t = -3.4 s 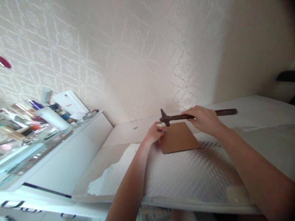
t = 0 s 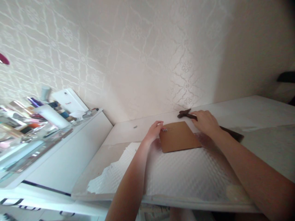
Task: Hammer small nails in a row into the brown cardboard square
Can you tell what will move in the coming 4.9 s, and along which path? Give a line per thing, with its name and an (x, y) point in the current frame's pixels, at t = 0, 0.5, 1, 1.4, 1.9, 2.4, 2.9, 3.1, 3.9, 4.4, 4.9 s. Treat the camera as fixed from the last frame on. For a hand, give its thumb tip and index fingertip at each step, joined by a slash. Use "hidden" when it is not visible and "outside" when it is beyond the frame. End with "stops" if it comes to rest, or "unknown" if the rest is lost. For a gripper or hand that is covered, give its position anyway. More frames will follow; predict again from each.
small metal nail: hidden hidden hidden hidden hidden hidden (149, 124) (150, 124) (151, 124) (152, 125) (154, 126)
left hand: (162, 124)/(164, 123) (149, 125)/(148, 124) (145, 127)/(142, 126) (146, 127)/(143, 126) (141, 129)/(142, 126) (139, 130)/(141, 128) (147, 124)/(149, 124) (148, 124)/(150, 124) (151, 125)/(151, 123) (152, 126)/(152, 124) (154, 127)/(154, 124)
right hand: (193, 118)/(190, 115) (182, 125)/(178, 121) (181, 126)/(178, 123) (181, 127)/(178, 124) (181, 127)/(178, 124) (181, 127)/(178, 124) (181, 127)/(178, 125) stops

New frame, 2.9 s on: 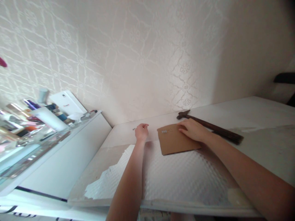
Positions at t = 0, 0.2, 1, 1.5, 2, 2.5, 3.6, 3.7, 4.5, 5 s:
small metal nail: (148, 125) (149, 126) (150, 125) (151, 127) (153, 128) (169, 131) stops
left hand: (146, 126)/(148, 125) (147, 126)/(150, 126) (150, 127)/(151, 125) (151, 128)/(152, 125) (153, 129)/(153, 125) (170, 131)/(171, 131) (167, 131)/(170, 130) (168, 131)/(170, 130) (168, 127)/(170, 131) (161, 120)/(166, 125)
right hand: (180, 129)/(177, 126) (180, 129)/(178, 127) (179, 129)/(177, 127) (180, 129)/(177, 127) (179, 129)/(177, 128) (179, 130)/(177, 128) (179, 130)/(177, 128) (179, 130)/(177, 128) (194, 122)/(195, 118) (195, 118)/(191, 110)

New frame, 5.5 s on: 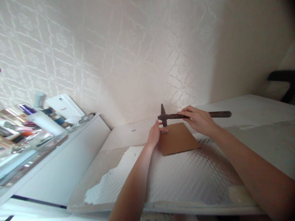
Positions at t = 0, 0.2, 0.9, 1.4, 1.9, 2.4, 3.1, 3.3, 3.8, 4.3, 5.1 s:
hammer with dark wooden handle: (190, 115) (190, 117) (192, 117) (192, 118) (193, 119) (198, 125) (193, 124) stops
left hand: (157, 119)/(163, 124) (157, 119)/(165, 125) (157, 120)/(164, 124) (158, 120)/(165, 125) (159, 121)/(166, 127) (158, 121)/(166, 127) (158, 121)/(166, 128) (158, 121)/(165, 127) (157, 121)/(164, 127) (157, 121)/(163, 126) (166, 144)/(159, 130)
right hand: (185, 118)/(177, 115) (185, 119)/(176, 118) (185, 118)/(177, 117) (186, 119)/(177, 119) (185, 120)/(179, 119) (188, 127)/(184, 123) (186, 126)/(183, 123) stops

